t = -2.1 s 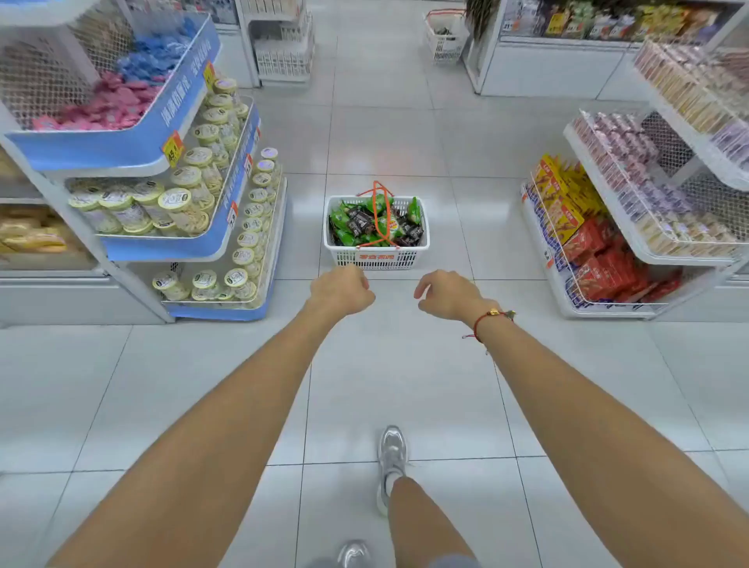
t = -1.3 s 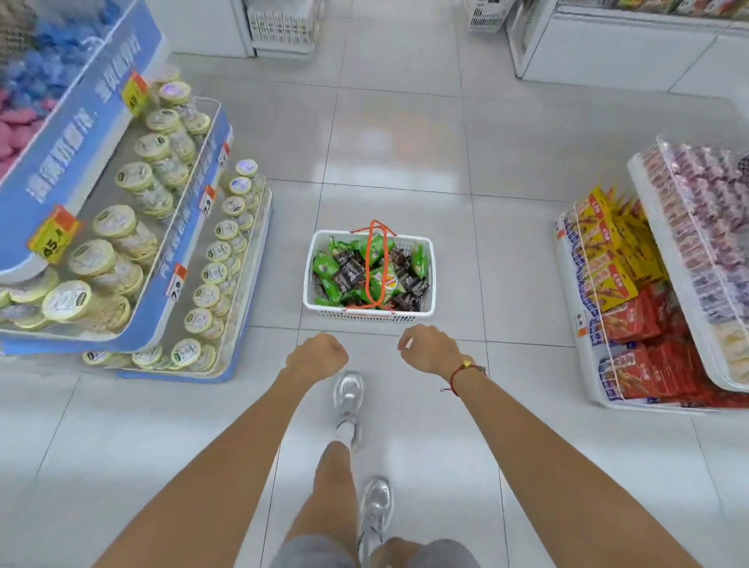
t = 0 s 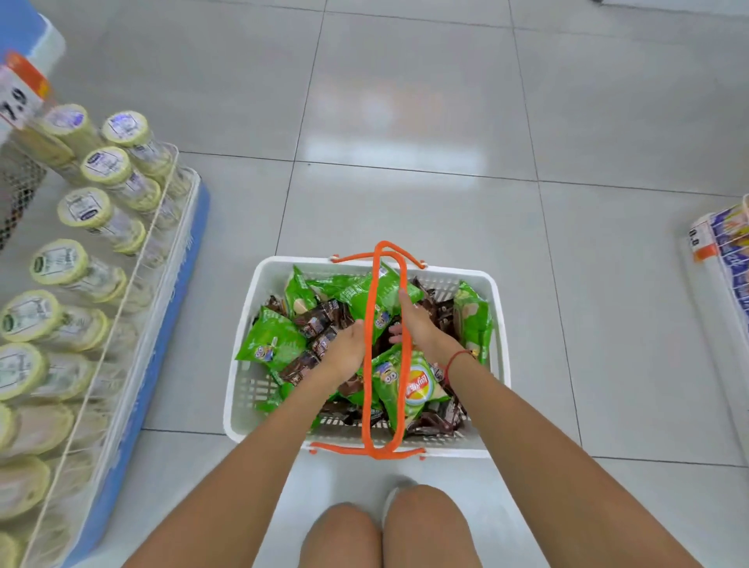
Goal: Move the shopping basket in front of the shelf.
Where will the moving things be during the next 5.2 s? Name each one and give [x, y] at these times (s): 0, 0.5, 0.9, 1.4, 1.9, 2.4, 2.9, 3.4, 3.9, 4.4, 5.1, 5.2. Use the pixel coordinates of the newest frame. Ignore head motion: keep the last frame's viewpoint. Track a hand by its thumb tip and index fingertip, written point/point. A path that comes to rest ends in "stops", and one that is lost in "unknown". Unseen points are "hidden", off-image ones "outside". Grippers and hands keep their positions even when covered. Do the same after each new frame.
white shopping basket with orange handles: [369, 357] [368, 357] [358, 374] outside hidden hidden hidden hidden hidden hidden hidden hidden
green Lay's chip bag: [378, 299] [377, 294] [379, 305] [288, 487] hidden hidden hidden hidden hidden hidden hidden hidden
green Lay's chip bag: [270, 341] [270, 340] [247, 362] outside hidden hidden hidden hidden hidden hidden hidden hidden
green Lay's chip bag: [473, 319] [473, 311] [488, 321] [621, 405] outside hidden hidden hidden hidden hidden hidden hidden
left hand: [364, 315]/[371, 345] [384, 335]/[398, 348] [391, 400]/[406, 393] unknown
right hand: [400, 288]/[396, 311] [369, 304]/[367, 311] [367, 331]/[371, 336] outside unknown

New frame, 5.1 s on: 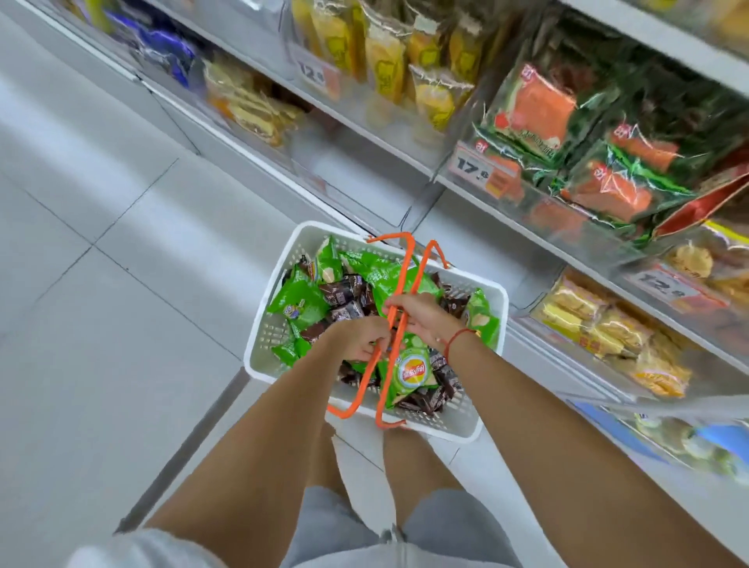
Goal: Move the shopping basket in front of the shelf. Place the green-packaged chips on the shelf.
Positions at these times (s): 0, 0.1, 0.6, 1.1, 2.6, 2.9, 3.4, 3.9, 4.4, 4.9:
white shopping basket with orange handles: [376, 331] [367, 320] [328, 297] [335, 312] [338, 339] [340, 339] [351, 328] stops
green Lay's chip bag: [396, 281] [392, 276] [371, 281] [365, 296] [375, 302] [375, 302] [375, 302] [379, 298] [378, 299] [364, 285]
green Lay's chip bag: [297, 301] [296, 288] [280, 254] [290, 272] [313, 289] stops
green Lay's chip bag: [481, 316] [475, 322] [433, 331] [416, 337] [403, 337] stops
left hand: [383, 353]/[399, 345] [370, 340]/[386, 336] [300, 288]/[316, 285] [301, 300]/[305, 296] [337, 280]/[345, 261] [313, 265]/[326, 251] [317, 261]/[317, 252] [374, 279]/[380, 277] [366, 286]/[378, 278] [361, 263]/[364, 264]
right hand: [387, 304]/[387, 306] [379, 294]/[378, 297] [383, 297]/[383, 304] [374, 322]/[382, 322] [381, 306]/[381, 309] [415, 331]/[427, 316] [425, 326]/[430, 318] [379, 286]/[388, 293] [382, 291]/[382, 305] [375, 273]/[381, 261]

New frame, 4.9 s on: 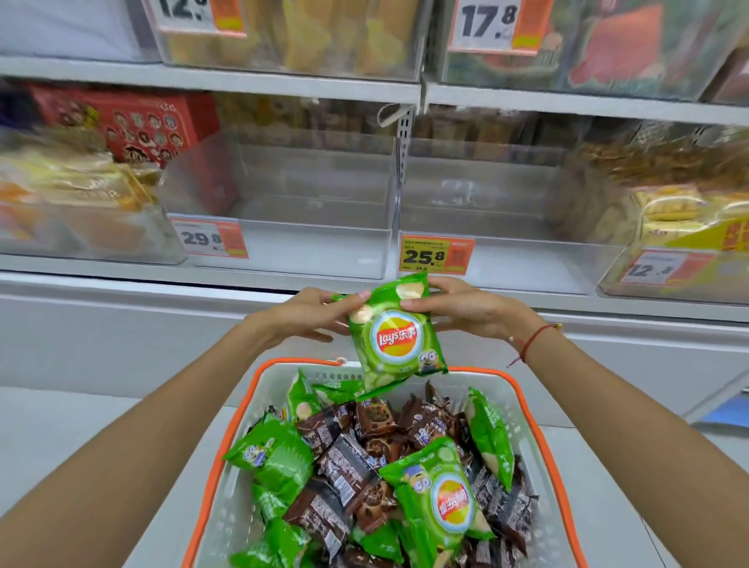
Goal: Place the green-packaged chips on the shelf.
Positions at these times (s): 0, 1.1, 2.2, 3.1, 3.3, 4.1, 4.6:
green Lay's chip bag: [394, 334] [283, 175] [277, 177] [277, 162] stops
green Lay's chip bag: [272, 454] hidden hidden [278, 467] [275, 470] [309, 376] [298, 256]
left hand: [370, 293]/[367, 314] [184, 184]/[173, 157] [193, 188]/[166, 159] [287, 443]/[279, 421] [287, 451]/[262, 411] [290, 345]/[294, 351] [288, 217]/[280, 221]
right hand: [400, 307]/[393, 294] [275, 162]/[280, 162] [272, 191]/[302, 178] [330, 421]/[328, 417] [291, 444]/[298, 418] [326, 372]/[330, 350] [302, 254]/[324, 231]

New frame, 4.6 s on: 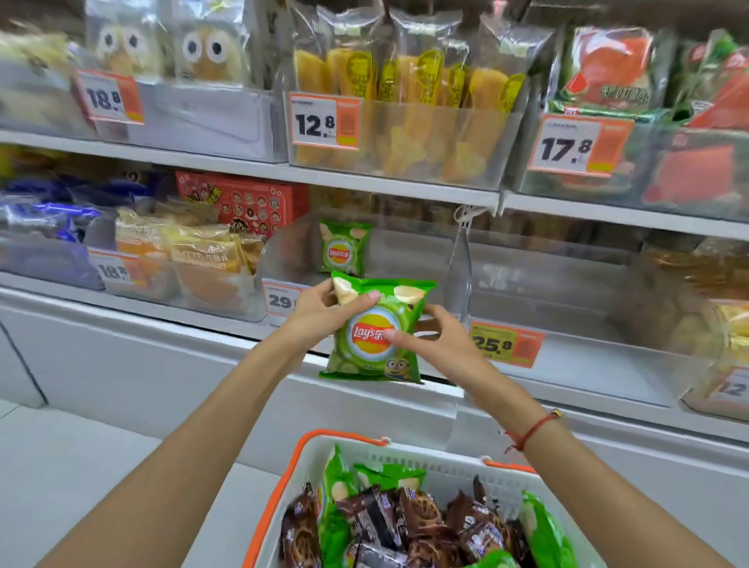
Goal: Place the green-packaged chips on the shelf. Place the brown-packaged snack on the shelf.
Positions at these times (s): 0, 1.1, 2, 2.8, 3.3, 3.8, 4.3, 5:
green Lay's chip bag: [377, 330] [337, 258] stops
brown cookie packet: [419, 513] hidden hidden [406, 509] [410, 513] [464, 401] [514, 295] [473, 292]
left hand: [376, 296]/[364, 297] [272, 259]/[268, 232] [289, 257]/[280, 228] [375, 516]/[376, 489] [395, 479]/[393, 469] [451, 380]/[450, 377] [476, 269]/[470, 258] [477, 274]/[474, 252]
right hand: [384, 330]/[402, 310] [333, 254]/[356, 248] [344, 264]/[362, 254] [405, 504]/[404, 489] [422, 530]/[417, 474] [473, 393]/[468, 366] [515, 293]/[517, 278] [473, 289]/[481, 276]

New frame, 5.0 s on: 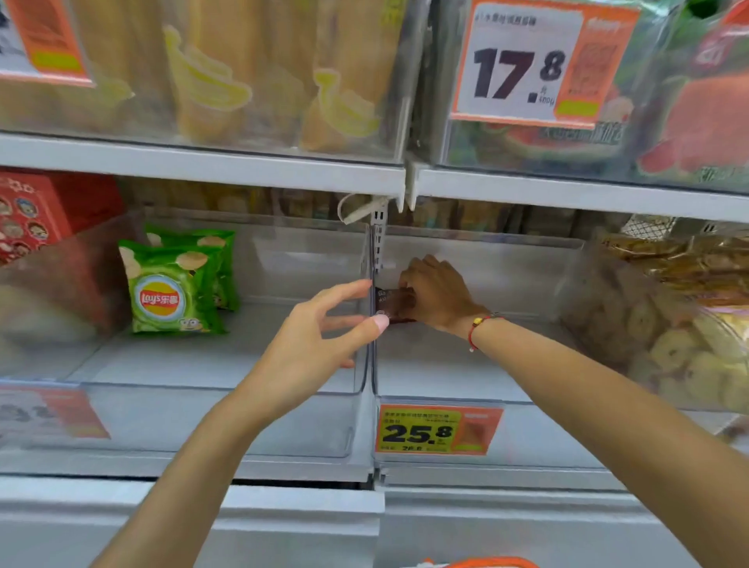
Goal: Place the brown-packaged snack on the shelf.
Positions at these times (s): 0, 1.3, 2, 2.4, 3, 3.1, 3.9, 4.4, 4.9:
brown cookie packet: outside outside outside outside [451, 544] [458, 490] [400, 312] [397, 306] [400, 301]
left hand: [383, 315]/[378, 272] [386, 314]/[369, 279] outside outside [419, 506]/[413, 470] [395, 387]/[391, 370] [388, 327]/[382, 280] stops
right hand: [394, 309]/[403, 289] [431, 322]/[419, 302] outside outside [461, 559]/[452, 503] [470, 492]/[459, 440] [403, 309]/[402, 296] [399, 304]/[400, 289] [405, 305]/[402, 285]

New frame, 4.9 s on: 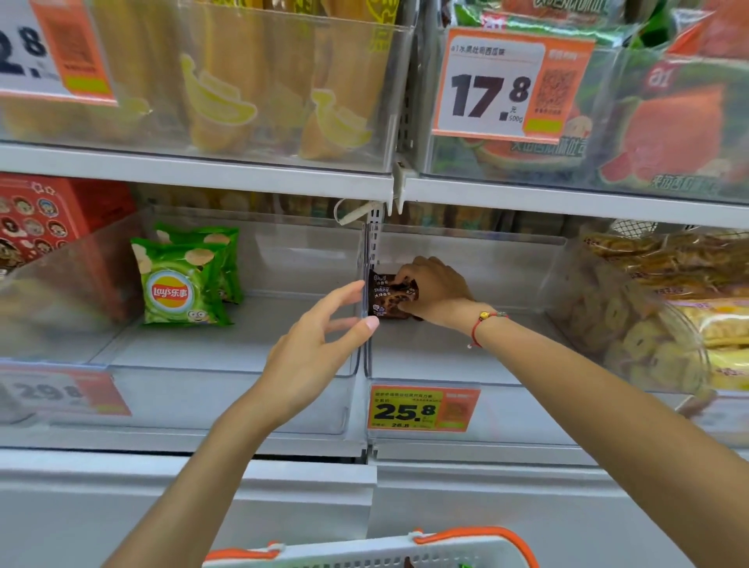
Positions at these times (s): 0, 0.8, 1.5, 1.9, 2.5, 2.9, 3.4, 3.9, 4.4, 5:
green Lay's chip bag: outside outside outside [497, 500] [332, 433] [167, 293] [232, 298] [154, 306] [149, 310] [147, 310]
left hand: [381, 317]/[373, 275] [406, 532]/[413, 522] outside/[435, 545] outside/[473, 557] [270, 418]/[283, 402] [114, 310]/[123, 346] [16, 282]/[1, 242] [51, 312]/[8, 256] [62, 318]/[12, 259] [268, 478]/[273, 464]
right hand: [397, 298]/[395, 280] outside/[489, 560] outside [572, 539]/[515, 495] [311, 451]/[337, 352] [193, 300]/[266, 298] [217, 293]/[259, 282] [148, 305]/[195, 282] [148, 318]/[186, 291] [325, 499]/[313, 491]

